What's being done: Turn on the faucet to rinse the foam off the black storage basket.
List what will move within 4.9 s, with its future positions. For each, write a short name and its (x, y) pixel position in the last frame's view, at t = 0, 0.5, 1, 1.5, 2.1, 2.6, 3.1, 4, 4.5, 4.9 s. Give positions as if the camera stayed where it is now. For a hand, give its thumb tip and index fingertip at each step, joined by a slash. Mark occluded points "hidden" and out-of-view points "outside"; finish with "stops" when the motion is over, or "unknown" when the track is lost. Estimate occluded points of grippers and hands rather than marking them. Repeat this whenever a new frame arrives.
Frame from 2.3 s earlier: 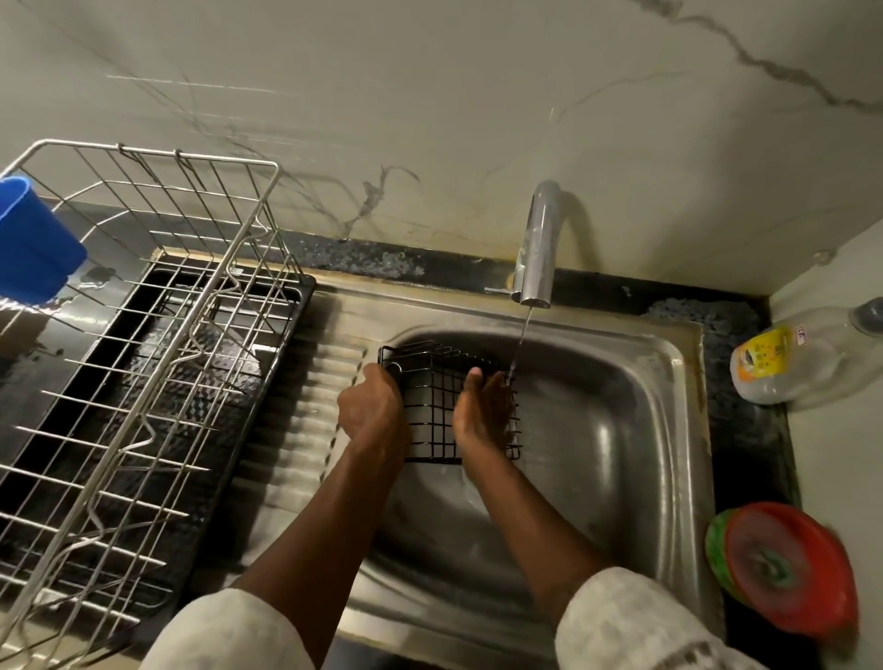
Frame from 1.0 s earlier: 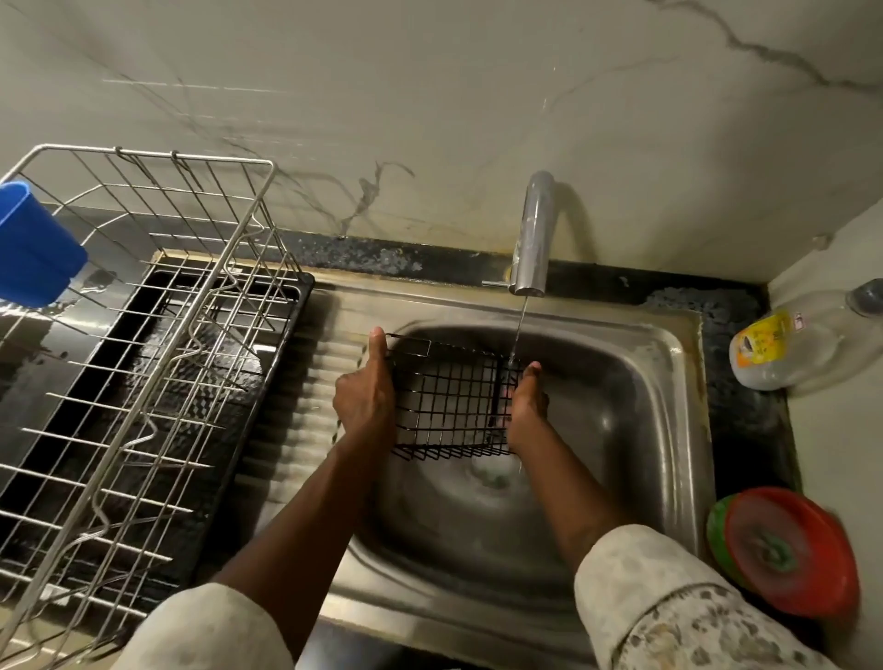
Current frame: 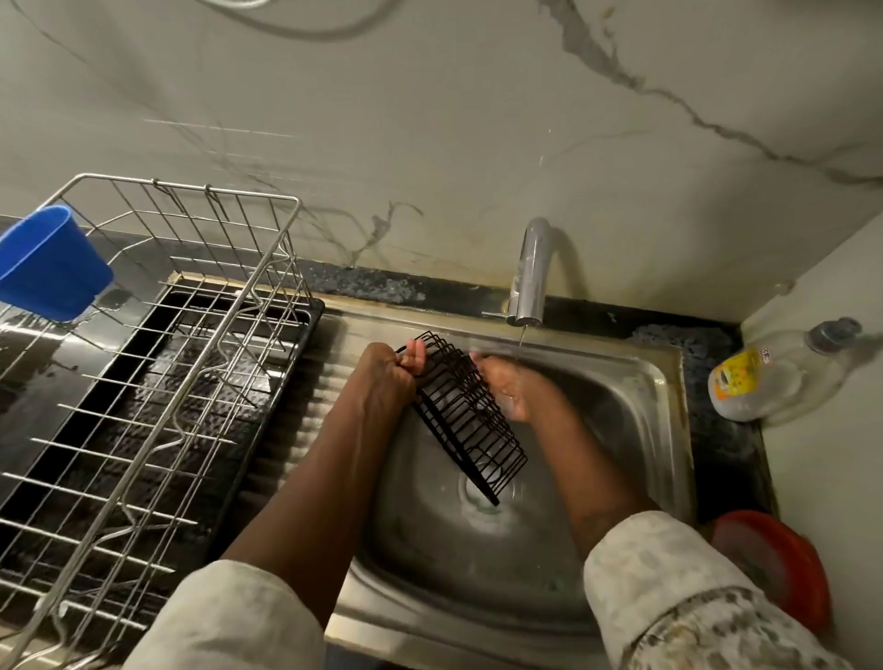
black wire storage basket: (462, 414) (480, 401) (473, 410) (467, 413) (479, 411) (482, 394) (478, 416) (481, 418) (476, 423) (482, 426)
left hand: (391, 368)/(401, 353) (417, 363)/(419, 353) (403, 380)/(399, 370) (401, 377)/(394, 369) (410, 387)/(414, 375) (404, 392)/(412, 383) (402, 389)/(412, 381) (453, 336)/(447, 373) (449, 360)/(422, 388) (444, 362)/(423, 393)
right hand: (462, 350)/(469, 385) (506, 355)/(511, 379) (482, 367)/(498, 385) (497, 384)/(511, 404) (510, 382)/(515, 399) (491, 328)/(488, 359) (481, 353)/(478, 380) (483, 358)/(486, 374) (518, 383)/(530, 387) (457, 370)/(493, 372)

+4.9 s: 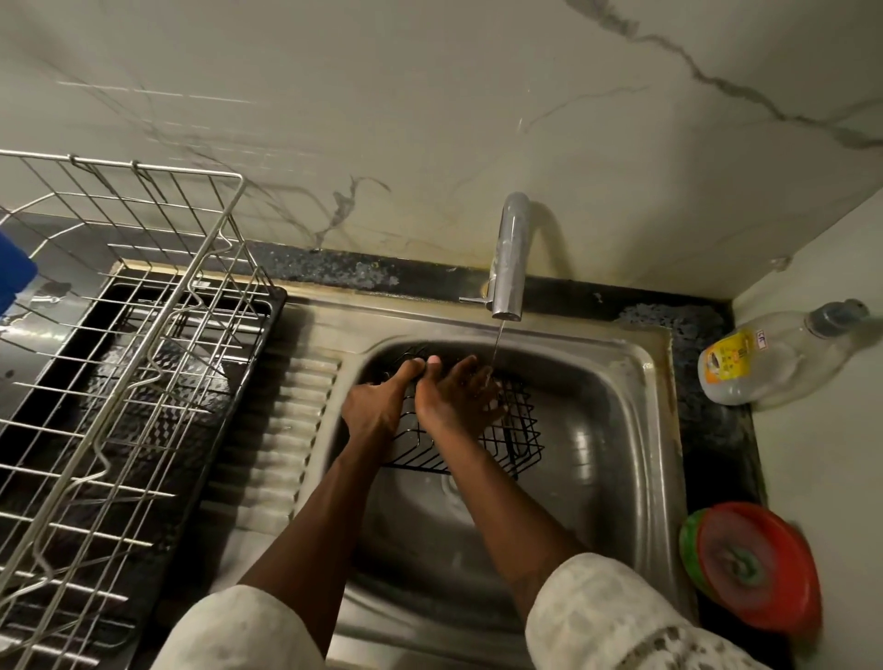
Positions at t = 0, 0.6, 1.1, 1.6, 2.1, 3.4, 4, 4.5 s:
right hand: (434, 362)/(474, 360) (432, 365)/(470, 361) (458, 359)/(493, 370) (479, 366)/(474, 362) (465, 360)/(463, 367) (516, 378)/(532, 392) (476, 368)/(490, 360) (430, 351)/(447, 359)

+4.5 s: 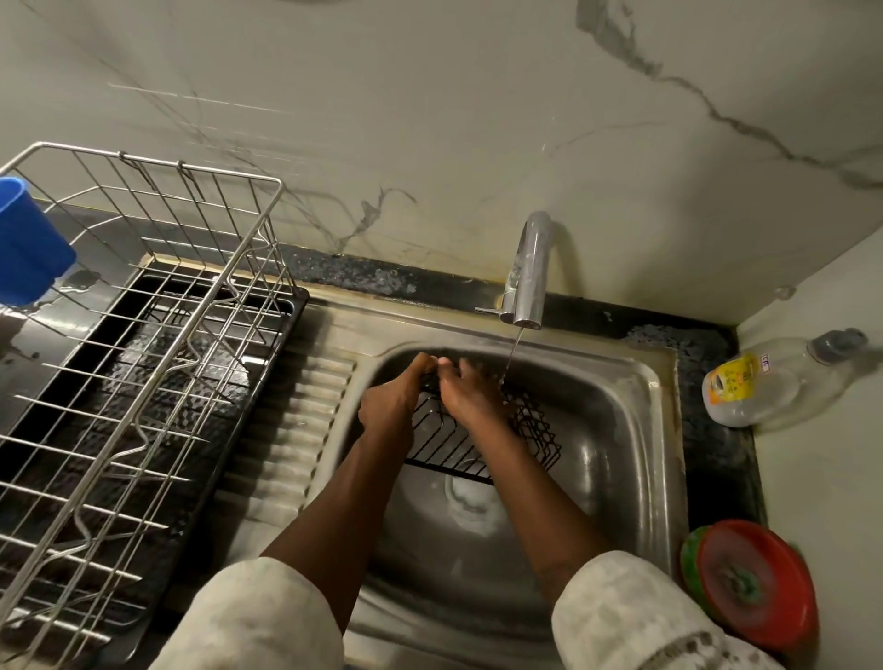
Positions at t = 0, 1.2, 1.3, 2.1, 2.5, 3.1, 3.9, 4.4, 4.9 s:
black wire storage basket: (477, 428) (484, 420) (480, 419) (493, 418) (501, 395) (505, 396) (505, 398) (500, 400) (494, 401)
left hand: (433, 352)/(422, 382) (403, 385)/(405, 379) (398, 397)/(411, 382) (423, 366)/(428, 374) (471, 387)/(452, 377) (442, 389)/(446, 382) (453, 390)/(450, 384) unknown
right hand: (443, 357)/(458, 367) (471, 369)/(485, 378) (469, 368)/(486, 374) (525, 378)/(517, 382) (517, 335)/(505, 362) (524, 338)/(512, 332) (514, 347)/(510, 335) (500, 369)/(500, 340) (521, 361)/(495, 359)

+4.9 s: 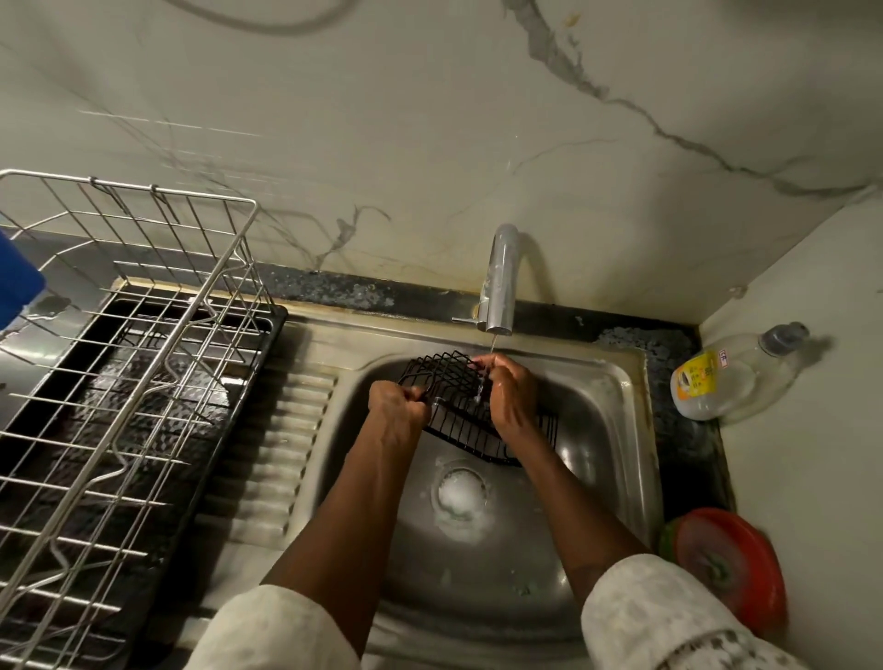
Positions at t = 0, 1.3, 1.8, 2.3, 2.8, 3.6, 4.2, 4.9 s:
black wire storage basket: (475, 407) (461, 424) (454, 426) (453, 431) (462, 425) (477, 445) (484, 443) (480, 436)
left hand: (404, 400)/(401, 391) (392, 368)/(393, 389) (391, 369)/(390, 385) (390, 374)/(383, 396) (418, 369)/(433, 373) (411, 410)/(400, 415) (417, 422)/(418, 428) (409, 427)/(422, 392)
right hand: (498, 367)/(473, 367) (476, 373)/(501, 384) (498, 380)/(524, 401) (514, 396)/(532, 416) (434, 351)/(474, 357) (538, 401)/(538, 426) (544, 406)/(541, 432) (544, 406)/(540, 378)

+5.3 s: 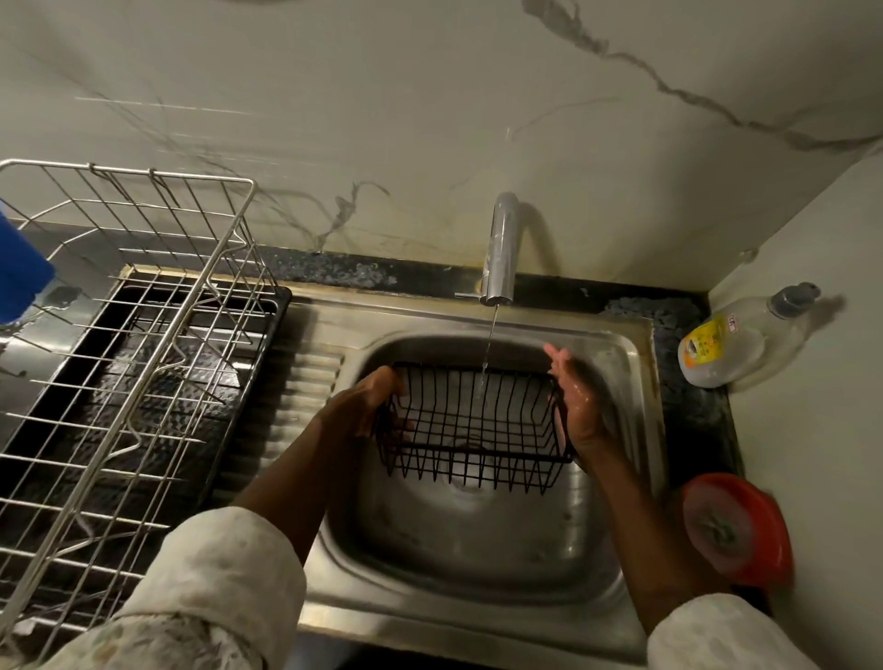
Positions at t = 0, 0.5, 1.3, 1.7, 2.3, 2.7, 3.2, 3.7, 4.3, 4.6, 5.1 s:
black wire storage basket: (475, 427) (472, 409) (484, 389) (495, 399) (507, 401) (516, 402) (499, 402) (472, 416) (466, 409) (460, 406) (446, 395)
left hand: (403, 393)/(408, 401) (397, 358)/(402, 421) (413, 323)/(425, 369) (432, 340)/(435, 391) (501, 326)/(481, 345) (498, 312)/(484, 328) (461, 299)/(448, 326) (443, 324)/(434, 353) (438, 366)/(422, 371) (407, 376)/(409, 395) (376, 400)/(388, 408)
right hand: (559, 354)/(541, 354) (565, 353)/(546, 373) (570, 355)/(551, 368) (597, 353)/(561, 380) (588, 394)/(541, 416) (569, 407)/(528, 432) (527, 405)/(503, 451) (539, 402)/(510, 433) (546, 391)/(523, 416) (536, 377)/(534, 373) (517, 348)/(525, 331)

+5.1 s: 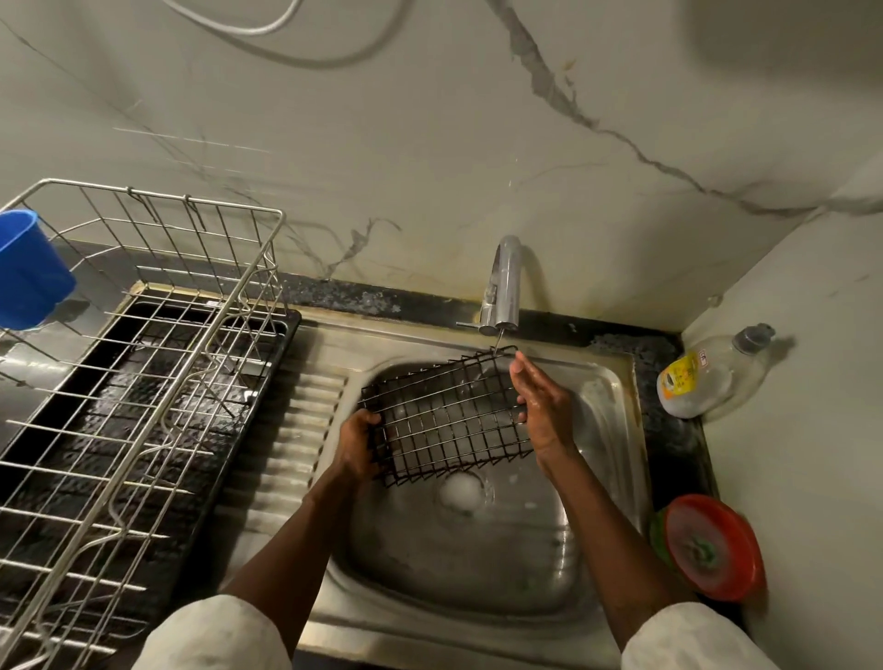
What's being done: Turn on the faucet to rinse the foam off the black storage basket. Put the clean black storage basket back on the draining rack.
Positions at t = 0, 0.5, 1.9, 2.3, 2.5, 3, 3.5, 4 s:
black wire storage basket: (447, 416) (448, 416) (443, 409) (447, 402) (469, 405) (474, 468) (482, 422) (470, 448)
chrome faucet lever: (468, 325) (468, 325) (486, 313) (479, 322) stops
left hand: (380, 419)/(390, 427) (376, 426)/(380, 434) (369, 384)/(369, 419) (372, 388)/(378, 410) (389, 384)/(395, 398) (415, 419)/(399, 445) (417, 417)/(412, 411) (408, 422)/(406, 435)
right hand: (515, 373)/(521, 359) (517, 357)/(519, 351) (497, 308)/(490, 300) (531, 363)/(519, 382) (547, 395)/(537, 390) (532, 435)/(540, 484) (550, 420)/(552, 431) (545, 429)/(548, 446)

